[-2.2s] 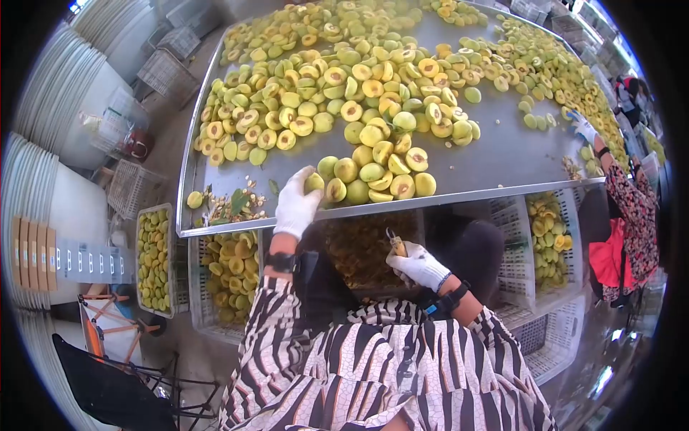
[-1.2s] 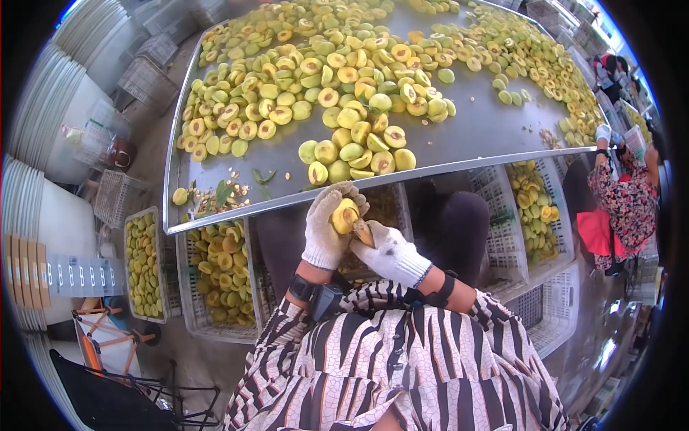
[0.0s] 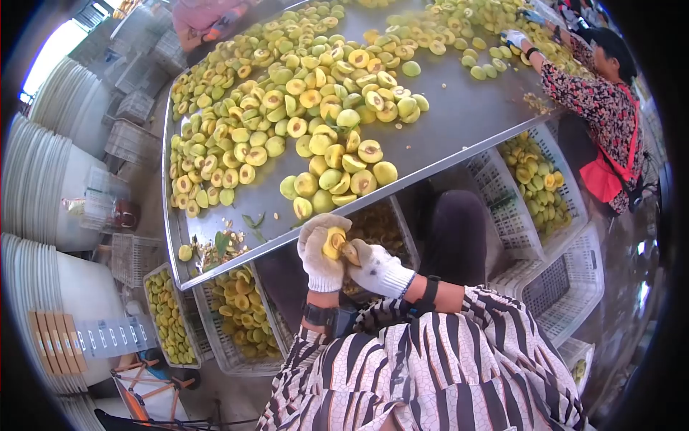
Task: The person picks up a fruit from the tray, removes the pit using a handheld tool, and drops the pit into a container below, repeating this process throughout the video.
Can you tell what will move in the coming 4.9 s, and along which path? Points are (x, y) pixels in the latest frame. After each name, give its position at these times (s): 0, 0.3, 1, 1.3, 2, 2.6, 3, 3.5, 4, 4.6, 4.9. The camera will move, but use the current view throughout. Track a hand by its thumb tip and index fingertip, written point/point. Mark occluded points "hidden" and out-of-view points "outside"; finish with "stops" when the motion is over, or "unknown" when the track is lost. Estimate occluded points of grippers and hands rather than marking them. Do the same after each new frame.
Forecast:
wooden-handled pitting tool: (350, 252) (350, 255) (349, 263) (344, 264) (351, 265) (362, 244) (370, 226) (354, 237) (351, 230) (350, 256) (350, 258)
yellow-green fruit half: (303, 208) (303, 208) (303, 208) (303, 208) (303, 208) (303, 208) (314, 211) (329, 242) (337, 237) (331, 246) (334, 250)
left hand: (322, 231)/(329, 220) (326, 235)/(332, 226) (320, 223)/(345, 235) (310, 226)/(336, 244) (298, 225)/(315, 227) (275, 223)/(257, 213) (321, 225)/(300, 191) (300, 232)/(323, 216) (327, 243)/(336, 219) (303, 230)/(332, 226) (305, 234)/(333, 231)
right hand: (346, 264)/(351, 254) (345, 268)/(348, 259) (350, 280)/(355, 271) (341, 286)/(345, 290) (356, 274)/(354, 264) (365, 253)/(365, 247) (355, 239)/(359, 236) (339, 251)/(346, 241) (338, 248)/(343, 238) (347, 269)/(354, 256) (348, 272)/(357, 261)

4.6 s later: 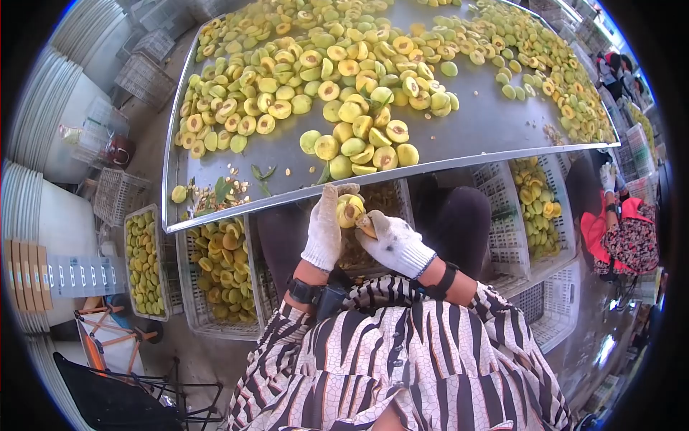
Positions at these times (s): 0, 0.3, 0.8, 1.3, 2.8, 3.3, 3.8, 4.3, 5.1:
wooden-handled pitting tool: (366, 224) (364, 227) (364, 235) (359, 231) (373, 225) (374, 218) (380, 221) (350, 210) (358, 225)
yellow-green fruit half: (349, 210) (350, 215) (353, 224) (350, 213) hidden hidden hidden hidden hidden
yellow-green fruit half: (326, 148) (326, 148) (326, 148) (326, 148) (326, 148) (326, 148) (317, 147) (322, 195) (345, 208)
yellow-green fruit half: (310, 142) (310, 142) (310, 142) (310, 142) (310, 142) (302, 133) (296, 134) stops
left hand: (328, 186)/(355, 190) (328, 191)/(354, 195) (336, 195)/(358, 210) (324, 186)/(355, 197) (237, 187)/(220, 180) (315, 145)/(309, 134) (322, 149)/(319, 137) (297, 171)/(319, 169) (321, 182)/(342, 190)
right hand: (361, 236)/(369, 226) (361, 240)/(369, 232) (364, 248)/(369, 240) (349, 243)/(352, 251) (382, 233)/(382, 228) (380, 224)/(383, 221) (377, 229)/(383, 223) (344, 222)/(354, 217) (354, 238)/(359, 229)

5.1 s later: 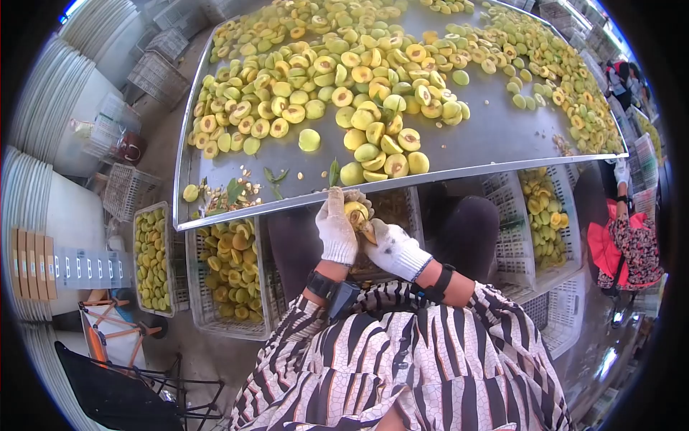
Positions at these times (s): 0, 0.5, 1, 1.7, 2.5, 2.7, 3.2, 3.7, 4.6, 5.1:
wooden-handled pitting tool: (367, 231) (364, 234) (366, 237) (382, 219) (374, 215) (370, 224) (371, 233) (365, 232) (366, 228) (362, 225)
yellow-green fruit half: (309, 140) (309, 140) (309, 140) (309, 140) (330, 193) (349, 211) (359, 219) (354, 216) stops
left hand: (333, 188)/(353, 196) (338, 194)/(355, 200) (350, 193)/(370, 215) (234, 191)/(218, 183) (309, 171)/(332, 174) (328, 187)/(350, 190) (344, 196)/(356, 196) (343, 194)/(353, 192) stops
right hand: (364, 243)/(368, 234) (358, 246)/(359, 238) (360, 257)/(368, 260) (376, 232)/(384, 239) (368, 226)/(377, 220) (366, 232)/(374, 229) (372, 245)/(377, 237) (362, 245)/(361, 239) (366, 242)/(372, 236) (361, 240)/(364, 233)

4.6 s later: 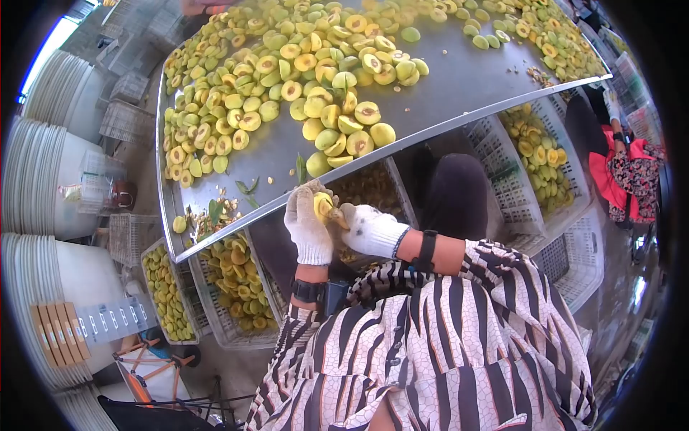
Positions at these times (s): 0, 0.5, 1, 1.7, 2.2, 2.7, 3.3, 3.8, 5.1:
wooden-handled pitting tool: (338, 218) (334, 215) (338, 222) (329, 228) (332, 226) (339, 221) (347, 198) (346, 219) (376, 200)
left hand: (304, 189)/(315, 186) (302, 187)/(313, 183) (319, 185)/(330, 188) (299, 190)/(320, 199) (301, 187)/(322, 195) (302, 182)/(320, 187) (292, 190)/(309, 190) (285, 222)/(279, 203) (320, 156)/(306, 138)
right hand: (340, 232)/(347, 223) (336, 230)/(339, 222) (337, 243)/(341, 249) (326, 249)/(335, 254) (334, 250)/(341, 254) (340, 233)/(343, 227) (341, 205)/(351, 203) (347, 240)/(351, 244) (364, 214)/(367, 217)

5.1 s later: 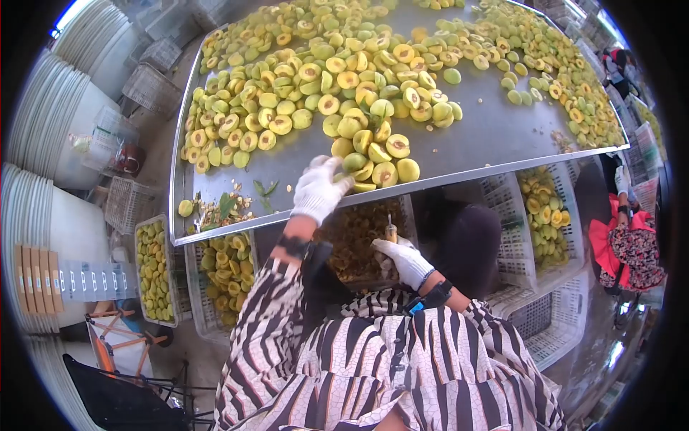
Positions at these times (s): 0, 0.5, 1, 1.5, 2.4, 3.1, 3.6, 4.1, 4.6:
wooden-handled pitting tool: (391, 232) (389, 237) (365, 240) (365, 241) (363, 248) (356, 258) (351, 259) (364, 247) (375, 236)
yellow-green fruit half: (340, 180) (319, 180) (327, 214) (345, 227) (356, 231) (348, 241) (337, 229) hidden hidden
yellow-green fruit half: (342, 148) (342, 148) (342, 148) (342, 148) (342, 148) (342, 148) (342, 148) (342, 148) (321, 154)
left hand: (348, 178)/(337, 158) (322, 185)/(317, 168) (304, 197)/(326, 189) (329, 211)/(346, 200) (339, 205)/(358, 218) (330, 214)/(346, 234) (316, 203)/(329, 212) (292, 177)/(277, 161) (320, 160)/(313, 146)
right hand: (377, 242)/(379, 246) (373, 250)/(376, 251) (357, 252)/(367, 246) (359, 248)/(366, 244) (361, 266)/(362, 266) (350, 277)/(355, 285) (348, 269)/(352, 260) (379, 254)/(382, 250) (372, 245)/(378, 238)

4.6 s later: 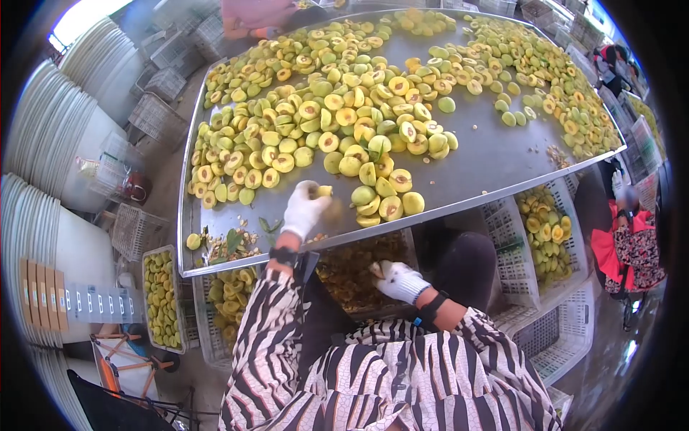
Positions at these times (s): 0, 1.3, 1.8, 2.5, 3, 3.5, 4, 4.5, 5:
wooden-handled pitting tool: (377, 269) (360, 282) (360, 287) (358, 292) (369, 288) (376, 271) (376, 265) (358, 279) (362, 285)
yellow-green fruit half: (323, 192) (342, 272) (346, 275) (350, 280) (332, 278) hidden hidden hidden hidden
green fruit half: (363, 195) (363, 195) (363, 195) (363, 195) (363, 195) (363, 195) (330, 231) (344, 266) (354, 269)
left hand: (322, 199)/(315, 185) (326, 251)/(339, 252) (326, 251)/(345, 259) (337, 254)/(356, 270) (333, 261)/(337, 269) (352, 197)/(331, 181) (310, 218)/(325, 215) (326, 248)/(339, 247) (335, 248)/(352, 254)
right hand: (374, 277)/(380, 270) (351, 294)/(359, 284) (353, 299)/(358, 290) (353, 309)/(358, 306) (369, 303)/(367, 312) (369, 282)/(373, 279) (367, 274)/(376, 266) (352, 291)/(360, 286) (357, 297)/(361, 288)

